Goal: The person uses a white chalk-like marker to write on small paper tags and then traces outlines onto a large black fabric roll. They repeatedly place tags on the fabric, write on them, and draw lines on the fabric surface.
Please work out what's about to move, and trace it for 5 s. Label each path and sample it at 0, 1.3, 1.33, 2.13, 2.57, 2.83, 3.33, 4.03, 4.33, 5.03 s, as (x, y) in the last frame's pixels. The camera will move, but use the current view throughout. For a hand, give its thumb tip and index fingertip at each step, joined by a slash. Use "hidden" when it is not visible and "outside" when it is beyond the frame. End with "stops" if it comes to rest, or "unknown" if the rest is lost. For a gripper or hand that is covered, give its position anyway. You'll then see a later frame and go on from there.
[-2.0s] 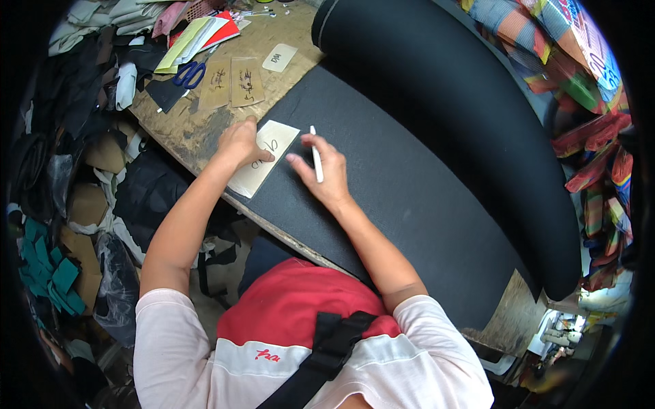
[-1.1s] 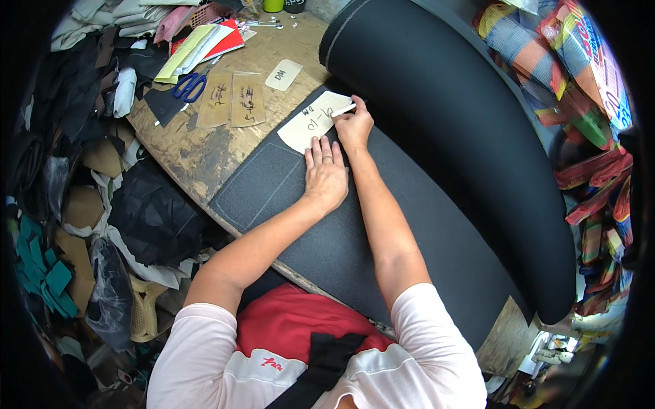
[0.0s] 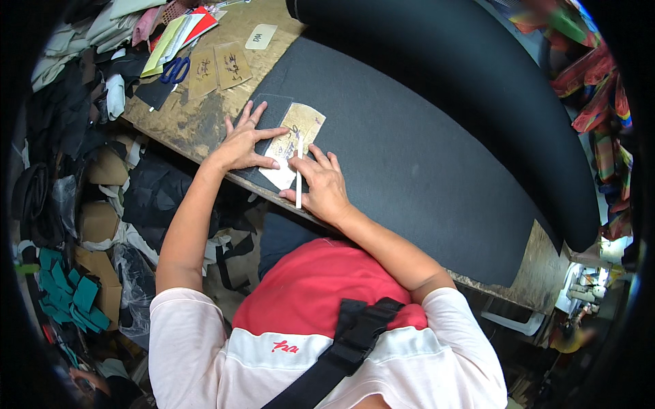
cream card pattern template marked 9-10: (293, 146) (291, 142) (292, 142) (344, 165) (321, 166) (318, 163) (321, 161) (325, 158) (324, 163) (339, 164)
white marking pencil: (299, 172) (286, 193) (284, 187) (388, 162) (348, 169) (367, 137) (376, 125) (313, 209) (385, 176) (417, 178)
left hand: (275, 168)/(284, 132) (270, 171)/(284, 133) (269, 170)/(284, 133) (314, 157)/(327, 154) (306, 192)/(318, 149) (306, 189)/(318, 147) unknown
right hand: (286, 190)/(291, 159) (272, 194)/(275, 190) (269, 189)/(272, 186) (372, 162)/(372, 144) (328, 173)/(344, 152) (353, 132)/(352, 132) (364, 123)/(363, 127) (301, 207)/(301, 203) (370, 174)/(373, 168) (430, 185)/(439, 155)

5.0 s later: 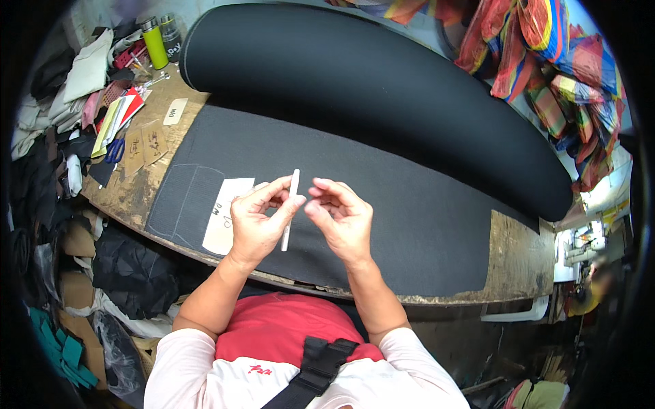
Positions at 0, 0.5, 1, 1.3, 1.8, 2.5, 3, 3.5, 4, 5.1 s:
white marking pencil: (291, 210) (300, 211) (308, 205) (310, 220) (326, 189) (332, 196) (337, 201) (340, 199) (358, 166) (385, 148)
left hand: (297, 200)/(294, 178) (303, 218)/(302, 202) (304, 214)/(307, 199) (313, 202)/(317, 193) (319, 176)/(325, 169) (324, 178)/(331, 176) (327, 178)/(331, 177) (327, 176)/(332, 179) (347, 147)/(351, 148) (376, 116)/(378, 126)
right hand: (308, 213)/(315, 182) (310, 203)/(305, 197) (316, 204)/(318, 206) (319, 196)/(319, 200) (324, 206)/(329, 190) (331, 212)/(335, 197) (335, 212)/(342, 197) (339, 210)/(346, 196) (351, 171)/(360, 154) (384, 139)/(383, 130)

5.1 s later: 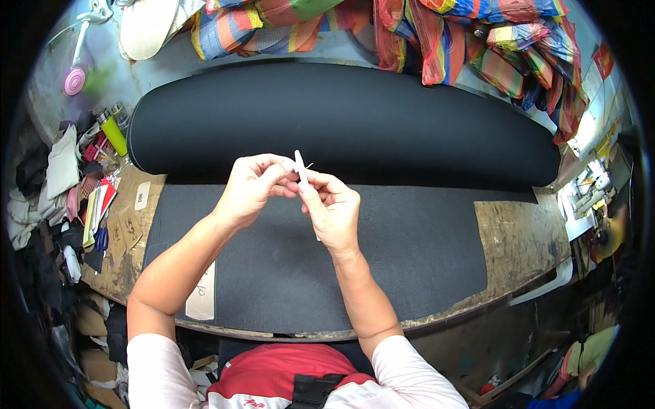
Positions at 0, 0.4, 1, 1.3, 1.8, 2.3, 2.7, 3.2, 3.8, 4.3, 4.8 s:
white marking pencil: (306, 191) (306, 200) (303, 212) (328, 191) (349, 193) (312, 212) (298, 194) (293, 192) (292, 195) (293, 191) (306, 186)
short white pencil wrapper strip: hidden hidden (293, 193) (296, 198) (190, 210) hidden hidden hidden hidden hidden hidden
left hand: (287, 163)/(294, 170) (290, 170)/(294, 174) (290, 192)/(289, 189) (278, 200)/(278, 199) (184, 206)/(183, 206) (247, 194)/(257, 204) (276, 191)/(286, 181) (283, 184)/(287, 179) stops
right hand: (301, 183)/(298, 174) (300, 184)/(295, 170) (301, 187)/(298, 181) (319, 184)/(318, 186) (355, 176)/(348, 152) (305, 199)/(305, 181) (300, 200)/(300, 188) (298, 200)/(297, 189) (296, 201)/(294, 191) (298, 197)/(297, 189) (306, 192)/(303, 185)

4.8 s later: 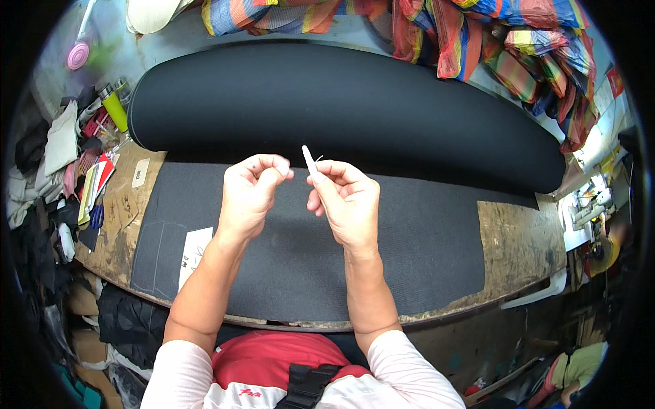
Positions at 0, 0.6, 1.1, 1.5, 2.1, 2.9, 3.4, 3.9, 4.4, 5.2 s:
white marking pencil: (312, 170) (308, 180) (306, 181) (297, 176) (298, 177) (298, 210) (284, 190) (282, 218) (270, 234) (275, 234)
long white pencil wrapper strip: hidden hidden hidden hidden hidden (269, 195) (262, 201) (255, 207) (242, 225) (245, 223)
left hand: (284, 163)/(290, 160) (291, 167)/(295, 165) (285, 171)/(289, 167) (286, 169)/(290, 164) (287, 171)/(291, 165) (261, 197)/(263, 194) (245, 206)/(249, 206) (234, 221)/(236, 220) (220, 238)/(222, 237) (217, 237)/(220, 239)
right hand: (312, 175)/(310, 168) (309, 183)/(308, 173) (304, 185)/(304, 175) (302, 185)/(301, 178) (300, 184)/(300, 174) (279, 179)/(279, 181) (271, 191)/(276, 186) (270, 193)/(271, 193) (258, 210)/(260, 209) (271, 201)/(270, 205)

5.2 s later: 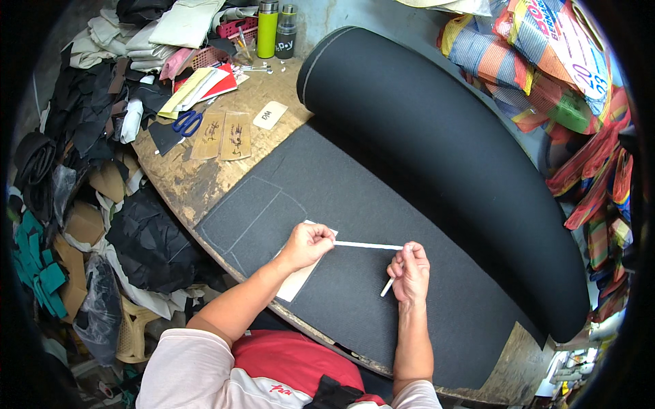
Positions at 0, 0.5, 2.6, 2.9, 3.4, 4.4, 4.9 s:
cream card pattern template marked 9-10: (302, 266) (302, 266) (302, 266) (302, 266) (302, 266) (337, 274) (329, 279)
white marking pencil: (394, 274) (376, 278) (381, 275) (379, 279) (381, 280) (401, 296) (410, 282)
long white pencil wrapper strip: (368, 245) (359, 252) (333, 227) (307, 211) (244, 111) stops
left hand: (331, 240)/(333, 243) (342, 241)/(343, 238) (326, 224)/(314, 238) (302, 204)/(292, 202) (234, 105)/(221, 78) (310, 269)/(327, 258) (302, 301)/(329, 258)
right hand: (409, 244)/(405, 246) (389, 247)/(379, 253) (397, 244)/(385, 244) (387, 246)/(378, 244) (385, 249)/(378, 245) (400, 288)/(429, 272) (400, 273)/(396, 266)

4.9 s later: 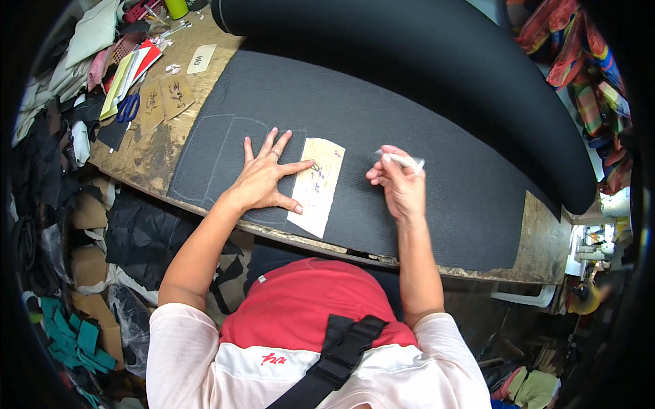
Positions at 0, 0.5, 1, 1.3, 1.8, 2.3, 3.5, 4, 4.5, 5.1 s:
cream card pattern template marked 9-10: (316, 187) (314, 185) (316, 185) (316, 186) (316, 185) (369, 203) (350, 195) (351, 194) (398, 213) (385, 207)
white marking pencil: (400, 161) (343, 136) (357, 165) (337, 254) (385, 247) (399, 218) (378, 252) (410, 252) (433, 232) (428, 206)
left hand: (298, 220)/(308, 166) (297, 218)/(309, 166) (298, 218)/(308, 162) (298, 216)/(307, 163) (304, 184)/(312, 150) (347, 244)/(355, 207) (335, 221)/(340, 171) (342, 199)/(352, 157) (383, 253)/(388, 243) (377, 232)/(385, 189)
right hand: (386, 154)/(379, 148) (325, 136)/(324, 133) (347, 159)/(351, 157) (320, 248)/(322, 243) (365, 238)/(364, 232) (374, 210)/(386, 187) (369, 236)/(371, 236) (396, 241)/(395, 239) (411, 229)/(422, 211) (417, 194)/(417, 186)

